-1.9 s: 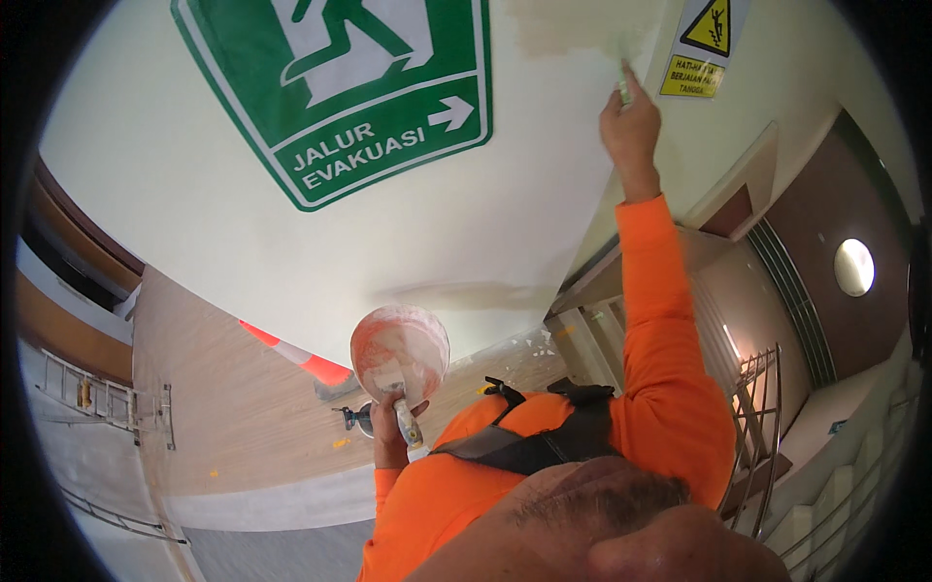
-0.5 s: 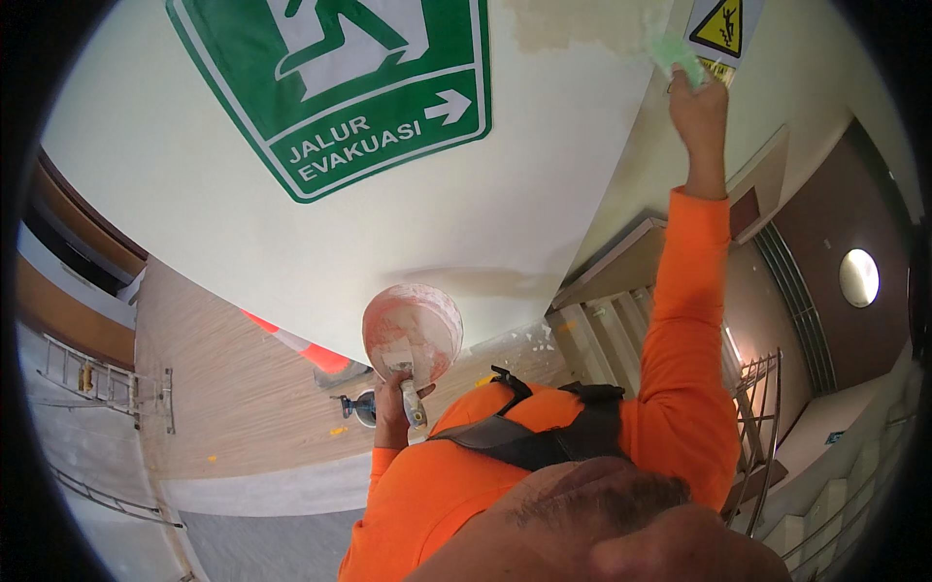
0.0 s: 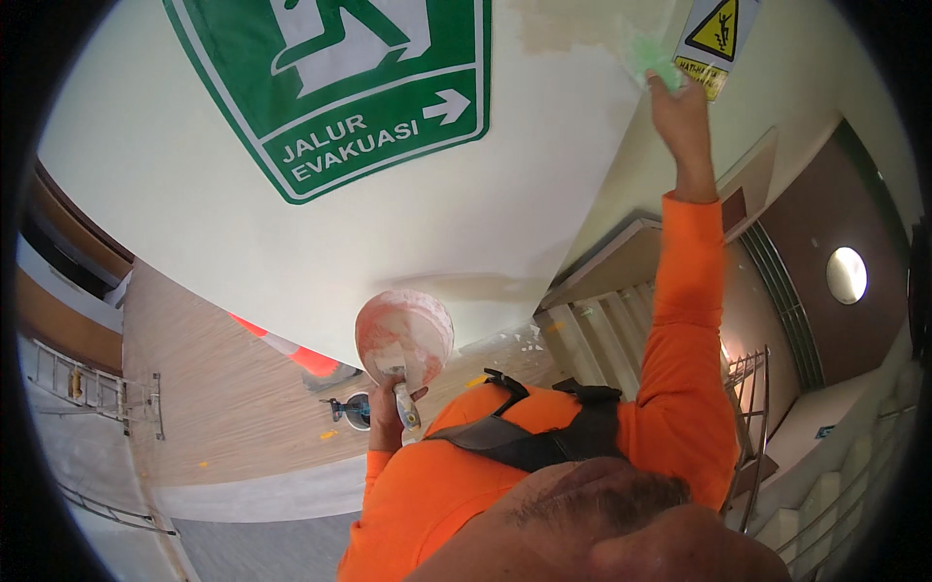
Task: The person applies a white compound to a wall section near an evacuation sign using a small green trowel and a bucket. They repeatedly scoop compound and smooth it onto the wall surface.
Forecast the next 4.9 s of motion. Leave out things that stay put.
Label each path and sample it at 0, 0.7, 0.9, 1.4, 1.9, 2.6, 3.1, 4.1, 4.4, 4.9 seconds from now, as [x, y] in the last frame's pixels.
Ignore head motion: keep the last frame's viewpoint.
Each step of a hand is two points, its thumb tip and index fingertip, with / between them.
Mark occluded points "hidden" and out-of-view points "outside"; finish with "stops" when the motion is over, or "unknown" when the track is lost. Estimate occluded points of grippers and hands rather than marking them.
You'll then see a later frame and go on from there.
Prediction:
green plastic trowel: [654, 61] [599, 31] [595, 0] outside [515, 7] outside [591, 11] [551, 3] outside [542, 9]
small pink compound bucket: [405, 340] [369, 368] [363, 376] [384, 361] [372, 368] [399, 336] [450, 298] [420, 322] stops
metal putty knife: [402, 393] [371, 420] [367, 427] [388, 415] [377, 419] [400, 384] [451, 342] [421, 367] stops
left hand: [398, 377]/[396, 362] [365, 405]/[367, 391] [359, 411]/[364, 399] [383, 400]/[384, 387] [370, 404]/[372, 390] [395, 370]/[392, 356] [447, 327]/[443, 318] [416, 353]/[414, 342] stops
right hand: [647, 71]/[649, 67] [604, 59]/[608, 29] [590, 28]/outside [580, 17]/outside [531, 55]/[507, 7] outside [617, 14]/outside [576, 4]/outside [628, 18]/outside [591, 27]/[546, 1]

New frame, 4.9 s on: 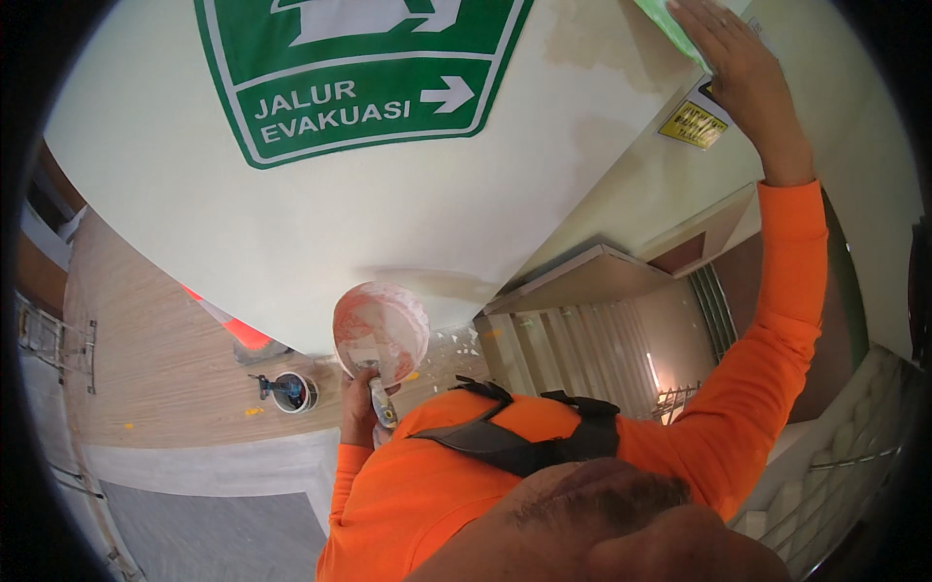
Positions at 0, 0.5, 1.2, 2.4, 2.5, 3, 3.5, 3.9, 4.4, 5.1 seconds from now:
green plastic trowel: [667, 22] [685, 1] outside outside outside outside outside outside outside outside
small pink compound bucket: [380, 332] [362, 347] [335, 346] [265, 343] [266, 341] [283, 337] [295, 333] [296, 336] [299, 339] [319, 333]
metal putty knife: [376, 386] [357, 403] [331, 401] [262, 391] [262, 390] [279, 386] [289, 384] [290, 386] [292, 388] [311, 383]
left hand: [372, 372]/[366, 355] [353, 387]/[347, 367] [326, 385]/[326, 368] [256, 377]/[260, 360] [256, 376]/[260, 359] [274, 372]/[275, 353] [285, 369]/[284, 350] [285, 372]/[284, 351] [288, 373]/[289, 355] [307, 367]/[308, 351]
right hand: [711, 67]/[682, 17] [721, 34]/outside [637, 61]/outside outside outside outside outside outside [512, 9]/outside [603, 32]/outside

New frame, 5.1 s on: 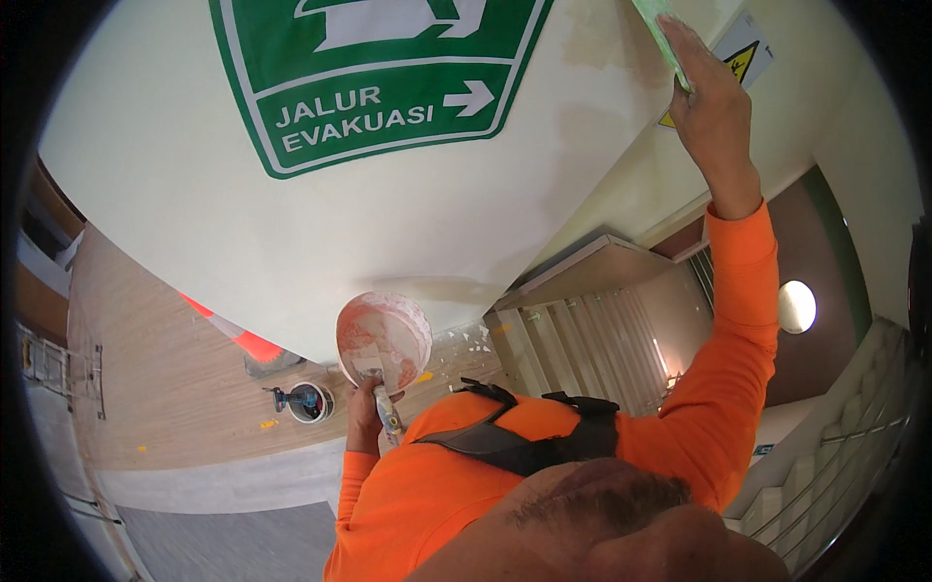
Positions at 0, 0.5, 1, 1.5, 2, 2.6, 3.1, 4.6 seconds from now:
green plastic trowel: [660, 32] [614, 19] [600, 78] [654, 36] [606, 50] [626, 67] [634, 54] [703, 39]
small pink compound bucket: [384, 342] [375, 344] [377, 344] [385, 342] [385, 336] [394, 340] [409, 337] [388, 341]
metal putty knife: [380, 393] [374, 395] [375, 396] [382, 393] [381, 389] [390, 393] [407, 390] [384, 392]
left hand: [377, 377]/[373, 361] [371, 380]/[367, 363] [372, 380]/[369, 365] [379, 379]/[374, 361] [379, 375]/[373, 356] [388, 378]/[382, 361] [404, 375]/[397, 356] [382, 379]/[376, 360]
right hand: [686, 80]/[661, 16] [629, 69]/[611, 17] [612, 136]/[600, 90] [682, 59]/[660, 12] [636, 112]/[609, 57] [665, 123]/[630, 72] [671, 112]/[640, 67] [714, 62]/[704, 21]

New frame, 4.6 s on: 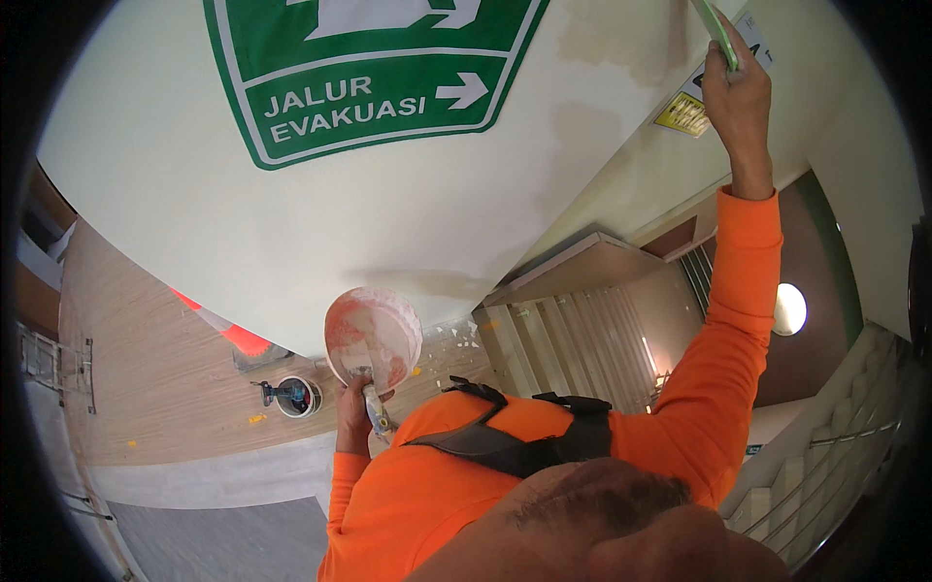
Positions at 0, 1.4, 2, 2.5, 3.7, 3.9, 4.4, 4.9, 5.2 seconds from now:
green plastic trowel: [715, 31] [674, 55] [708, 55] [700, 64] [715, 100] [720, 102] [717, 115] [750, 100] [715, 71]
small pink compound bucket: [373, 338] [381, 344] [390, 337] [397, 332] [456, 322] [460, 321] [462, 329] [387, 357] [329, 358]
metal putty knife: [368, 391] [380, 398] [386, 392] [393, 387] [455, 376] [457, 375] [459, 383] [383, 412] [325, 412]
left hand: [366, 377]/[360, 358] [376, 383]/[368, 365] [384, 376]/[381, 361] [391, 372]/[388, 357] [455, 362]/[443, 344] [458, 360]/[445, 343] [459, 370]/[446, 350] [381, 398]/[372, 375] [322, 399]/[317, 377]
right hand: [726, 55]/[716, 13] [685, 81]/[673, 30] [721, 72]/[711, 25] [710, 100]/[704, 48] [727, 142]/[724, 103] [733, 142]/[732, 105] [731, 153]/[733, 116] [753, 110]/[751, 102] [718, 77]/[715, 72]

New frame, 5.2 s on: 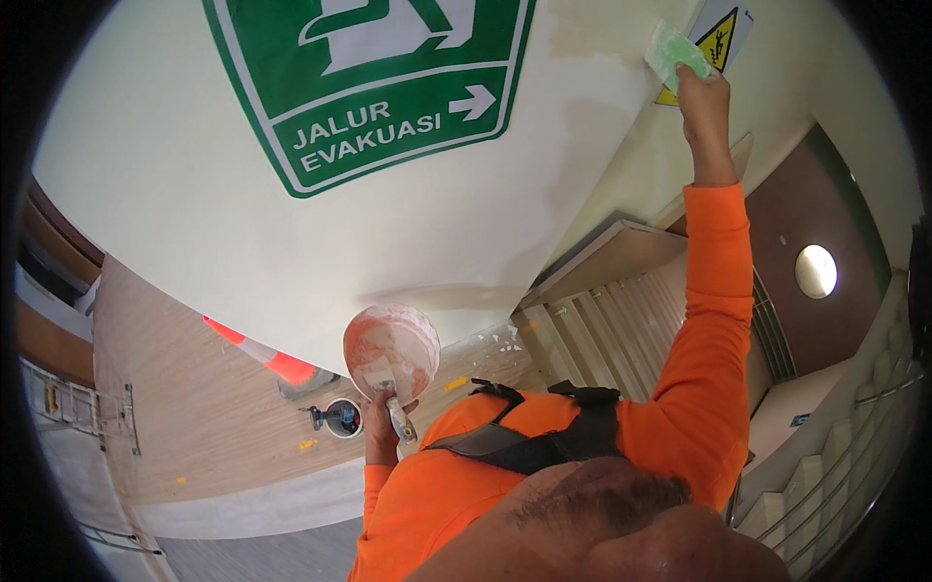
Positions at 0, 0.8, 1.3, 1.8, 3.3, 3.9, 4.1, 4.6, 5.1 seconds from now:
green plastic trowel: [676, 55] [689, 51] [652, 33] [589, 38] [627, 3] [613, 31] [673, 67] outside [570, 46]
small pink compound bucket: [392, 355] [387, 360] [373, 364] [359, 370] [362, 389] [374, 387] [371, 387] [354, 382] [361, 382]
metal putty knife: [392, 404] [388, 409] [375, 413] [362, 417] [368, 436] [381, 437] [377, 435] [358, 429] [366, 429]
left hand: [389, 392]/[381, 375] [385, 398]/[375, 378] [370, 401]/[363, 382] [356, 406]/[349, 388] [362, 427]/[354, 409] [376, 427]/[365, 407] [371, 424]/[362, 406] [352, 420]/[345, 401] [360, 419]/[351, 401]
right hand: [678, 61]/[677, 56] [694, 60]/[688, 52] [646, 37]/[656, 31] [583, 50]/[590, 22] [626, 45]/outside [613, 92]/[605, 42] [657, 94]/[674, 53] [640, 9]/outside [584, 59]/[577, 18]

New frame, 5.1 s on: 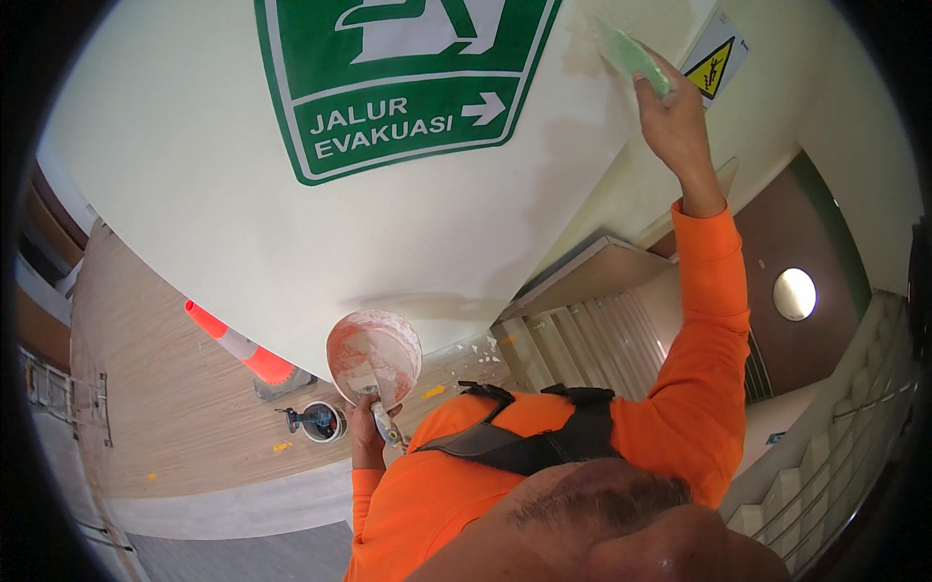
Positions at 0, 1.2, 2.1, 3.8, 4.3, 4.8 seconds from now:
green plastic trowel: [632, 58] [693, 42] [667, 58] [722, 54] [687, 33] [717, 41]
small pink compound bucket: [374, 359] [387, 351] [398, 353] [416, 339] [395, 347] [398, 353]
metal putty knife: [377, 409] [389, 400] [403, 403] [418, 388] [397, 396] [401, 402]
left hand: [372, 396]/[361, 380] [386, 388]/[373, 371] [399, 391]/[385, 375] [416, 374]/[403, 361] [394, 385]/[381, 368] [397, 390]/[386, 375]
right hand: [643, 69]/[639, 39] [691, 50]/[695, 39] [671, 71]/[666, 43] [725, 56]/[728, 59] [700, 36]/[703, 35] [715, 46]/[717, 41]

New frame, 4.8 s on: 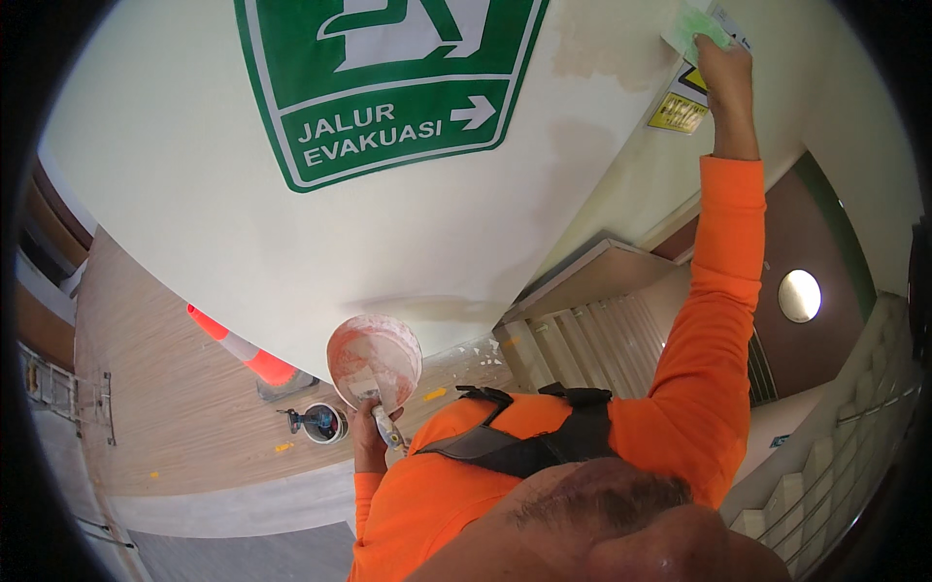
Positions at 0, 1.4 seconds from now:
green plastic trowel: [698, 31] [723, 62]
small pink compound bucket: [374, 364] [456, 301]
metal putty knife: [377, 412] [457, 346]
left hand: [372, 400]/[364, 385] [456, 334]/[444, 323]
right hand: [695, 36]/[698, 31] [722, 67]/[716, 51]

